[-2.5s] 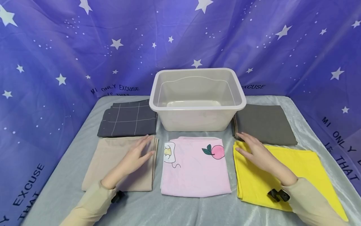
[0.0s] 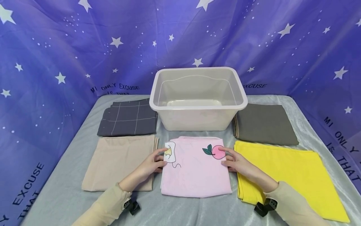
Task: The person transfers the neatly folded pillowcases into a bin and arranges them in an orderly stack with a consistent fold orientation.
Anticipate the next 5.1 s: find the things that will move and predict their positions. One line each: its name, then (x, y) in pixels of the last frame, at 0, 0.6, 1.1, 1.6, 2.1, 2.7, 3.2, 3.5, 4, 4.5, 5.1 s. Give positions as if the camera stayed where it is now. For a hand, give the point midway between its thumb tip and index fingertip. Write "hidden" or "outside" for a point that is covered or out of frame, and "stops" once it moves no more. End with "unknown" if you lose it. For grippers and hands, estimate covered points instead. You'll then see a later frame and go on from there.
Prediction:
pink pillowcase with peach print: (196, 166) (196, 167) (196, 166) (197, 163) (197, 160) (199, 157) (200, 154) (200, 152) (201, 144) (201, 134) (200, 121)
left hand: (169, 157) (170, 157) (170, 157) (169, 154) (168, 152) (166, 148) (165, 145) (164, 143) (163, 135) (163, 126) (165, 113)
right hand: (223, 155) (224, 156) (224, 155) (226, 152) (227, 149) (231, 145) (234, 143) (235, 141) (239, 134) (239, 124) (238, 110)

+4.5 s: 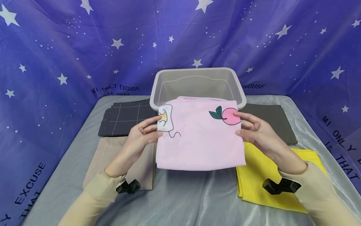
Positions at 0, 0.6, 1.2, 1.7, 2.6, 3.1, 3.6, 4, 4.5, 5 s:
pink pillowcase with peach print: (200, 133) (200, 121) (201, 109) (201, 99) (201, 88) (200, 84) (199, 85) (199, 87) (199, 89) (196, 103)
left hand: (164, 125) (165, 113) (166, 100) (168, 90) (170, 78) (172, 75) (172, 76) (172, 79) (173, 81) (170, 79)
right hand: (237, 122) (236, 109) (235, 98) (233, 87) (233, 75) (231, 74) stops

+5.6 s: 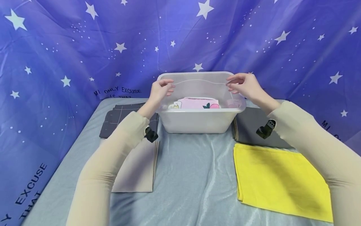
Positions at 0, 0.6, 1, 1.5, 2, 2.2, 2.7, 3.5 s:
left hand: (175, 82) (183, 89) (191, 96) (200, 106) (209, 118) (212, 122) (219, 133) (230, 146)
right hand: (231, 82) (238, 90) (244, 98) (253, 108) (265, 120) (269, 124) (278, 137) (295, 148)

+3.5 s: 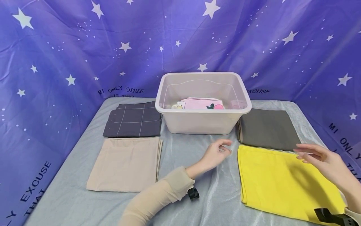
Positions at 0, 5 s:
left hand: (235, 147) (249, 170)

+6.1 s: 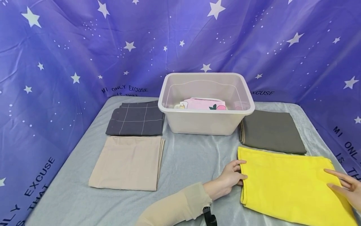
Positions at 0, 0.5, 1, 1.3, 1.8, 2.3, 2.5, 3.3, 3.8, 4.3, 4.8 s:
yellow folded pillowcase: (292, 186) (284, 181) (277, 178) (271, 176) (260, 171) (249, 168) (244, 167) (229, 165) (224, 163) (220, 161) (220, 158)
left hand: (251, 170) (243, 167) (235, 163) (230, 161) (220, 157) (211, 155) (205, 155) (191, 154) (184, 152) (179, 149) (176, 146)
right hand: (329, 177) (323, 168) (316, 164) (309, 164) (299, 159) (288, 155) (282, 154) (266, 151) (262, 149) (261, 147) (263, 143)

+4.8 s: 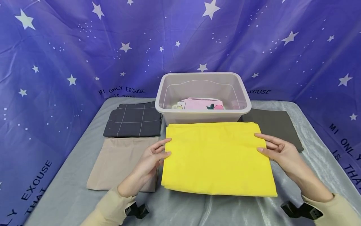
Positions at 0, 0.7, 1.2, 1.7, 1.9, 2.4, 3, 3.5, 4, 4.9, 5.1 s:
yellow folded pillowcase: (217, 158) (216, 152) (216, 147) (215, 138) (214, 135) (213, 127) (211, 117) (208, 109) (206, 101) (205, 91) (205, 90)
left hand: (173, 147) (169, 141) (168, 135) (168, 127) (168, 123) (169, 115) (169, 106) (168, 98) (169, 90) (170, 80) (170, 80)
right hand: (259, 142) (263, 137) (264, 131) (262, 122) (261, 118) (258, 111) (254, 101) (248, 95) (246, 87) (243, 78) (242, 77)

